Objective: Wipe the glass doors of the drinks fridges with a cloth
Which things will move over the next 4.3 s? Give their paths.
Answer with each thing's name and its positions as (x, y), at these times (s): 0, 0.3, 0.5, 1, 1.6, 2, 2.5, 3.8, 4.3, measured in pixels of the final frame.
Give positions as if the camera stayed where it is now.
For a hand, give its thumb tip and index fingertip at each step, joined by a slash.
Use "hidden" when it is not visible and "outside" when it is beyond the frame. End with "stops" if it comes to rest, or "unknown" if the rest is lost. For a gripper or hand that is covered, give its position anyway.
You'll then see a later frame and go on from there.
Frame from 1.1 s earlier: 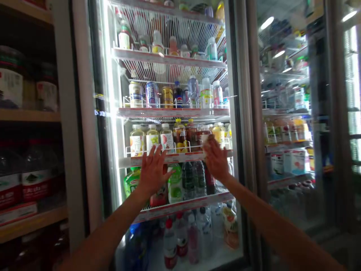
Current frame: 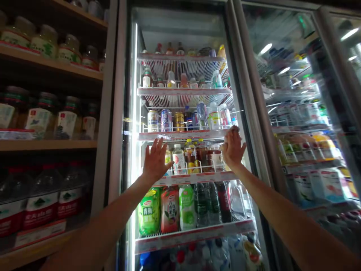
crumpled beige cleaning cloth: (233, 133) (214, 128) (198, 128) (177, 122) (117, 164) (137, 157) (190, 154) (185, 174) (199, 155)
left hand: (172, 161)/(168, 145) (169, 158)/(165, 142) (166, 158)/(163, 141) (147, 158)/(142, 141) (118, 167)/(113, 152) (155, 165)/(151, 155) (181, 158)/(185, 153) (175, 174)/(186, 167) (197, 168)/(204, 160)
right hand: (219, 149)/(219, 136) (210, 141)/(208, 129) (202, 141)/(199, 129) (174, 138)/(168, 125) (134, 169)/(118, 164) (177, 159)/(173, 150) (202, 159)/(202, 147) (216, 171)/(210, 159) (232, 175)/(227, 162)

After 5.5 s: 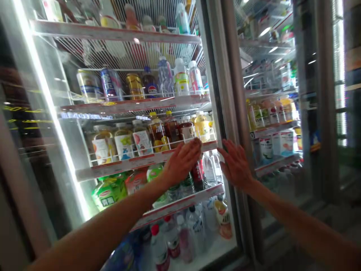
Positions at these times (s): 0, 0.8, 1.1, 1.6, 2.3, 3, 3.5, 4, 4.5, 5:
crumpled beige cleaning cloth: (196, 146) (133, 216) (105, 238) (96, 183) (161, 187) (174, 193) (170, 163) (205, 154) (223, 153) (195, 175)
left hand: (192, 175)/(203, 166) (120, 223)/(134, 212) (94, 238)/(110, 226) (104, 214)/(114, 201) (150, 197)/(160, 183) (160, 203)/(174, 192) (164, 182)/(172, 170) unknown
right hand: (221, 163)/(217, 148) (169, 188)/(159, 175) (160, 190)/(149, 177) (167, 187)/(158, 175) (179, 194)/(172, 180) (188, 192)/(183, 176) (178, 187)/(175, 169) (197, 163)/(198, 150) (204, 163)/(206, 149) (192, 190)/(190, 175)

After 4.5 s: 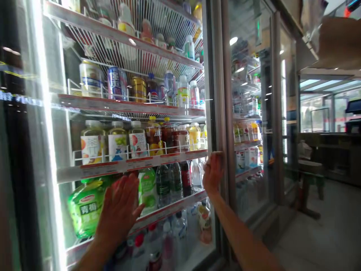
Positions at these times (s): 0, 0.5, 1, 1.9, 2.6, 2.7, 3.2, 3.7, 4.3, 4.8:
crumpled beige cleaning cloth: (216, 160) (191, 177) (167, 199) (176, 203) (162, 198) (175, 183) (118, 225) (55, 227) (47, 231) (144, 139)
left hand: (147, 205)/(138, 180) (145, 204)/(141, 184) (142, 228)/(140, 207) (138, 240)/(139, 221) (109, 255)/(101, 235) (102, 257)/(90, 237) outside/(56, 252) outside (45, 256)/(1, 236) (99, 200)/(76, 176)
right hand: (199, 167)/(202, 155) (186, 192)/(187, 178) (172, 213)/(168, 200) (173, 223)/(168, 208) (156, 217)/(153, 201) (157, 210)/(157, 193) (124, 237)/(112, 223) (65, 257)/(35, 256) (78, 223)/(42, 221) (134, 172)/(127, 156)

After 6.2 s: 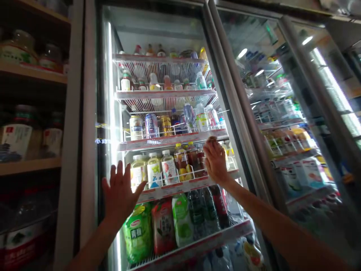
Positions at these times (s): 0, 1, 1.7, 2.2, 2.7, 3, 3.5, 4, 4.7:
crumpled beige cleaning cloth: (212, 143) (177, 148) (155, 153) (144, 127) (105, 180) (113, 182) (142, 191) (159, 198) (138, 195)
left hand: (144, 178)/(129, 162) (157, 173)/(145, 156) (143, 174)/(130, 158) (118, 183)/(102, 165) (100, 193)/(89, 172) (114, 193)/(106, 172) (150, 223)/(144, 203) (167, 219)/(169, 204) (151, 220)/(158, 205)
right hand: (213, 153)/(210, 141) (188, 155)/(181, 141) (168, 158)/(157, 146) (140, 155)/(131, 141) (123, 180)/(104, 175) (129, 192)/(114, 185) (140, 221)/(131, 208) (187, 241)/(178, 223) (213, 250)/(202, 230)

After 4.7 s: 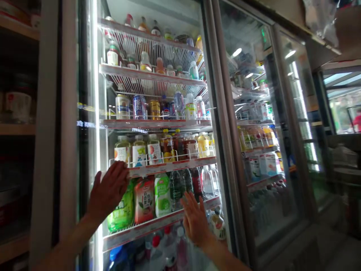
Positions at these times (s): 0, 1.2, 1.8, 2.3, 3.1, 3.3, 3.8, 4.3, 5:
crumpled beige cleaning cloth: (122, 170) (125, 180) (142, 187) (138, 164) (178, 182) (181, 178) (182, 169) (171, 152) (144, 148)
left hand: (133, 192)/(141, 180) (134, 205)/(141, 194) (137, 205)/(147, 197) (148, 184)/(154, 173) (175, 196)/(182, 188) (177, 194)/(184, 187) (180, 177)/(185, 168) (166, 163)/(172, 156) (138, 153)/(141, 144)
right hand: (186, 216)/(179, 201) (189, 222)/(179, 209) (178, 226)/(168, 212) (173, 234)/(166, 221) (197, 202)/(191, 189) (199, 198)/(193, 185) (205, 180)/(199, 168) (191, 167)/(185, 155) (178, 170)/(172, 156)

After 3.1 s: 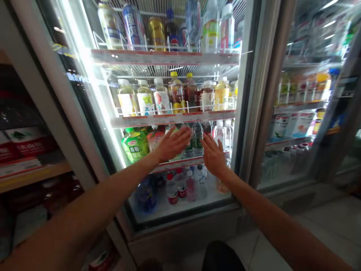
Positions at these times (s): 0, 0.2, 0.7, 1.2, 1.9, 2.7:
crumpled beige cleaning cloth: (186, 132) (190, 128) (191, 118) (178, 95) (144, 87) (139, 130)
left hand: (183, 144)/(190, 138) (185, 142)/(193, 137) (189, 126)/(195, 117) (172, 109)/(180, 101) (137, 94)/(139, 82) (124, 136)/(135, 127)
right hand: (206, 152)/(200, 140) (208, 148)/(203, 136) (217, 132)/(212, 120) (203, 117)/(197, 102) (187, 119)/(180, 102) (182, 135)/(173, 120)

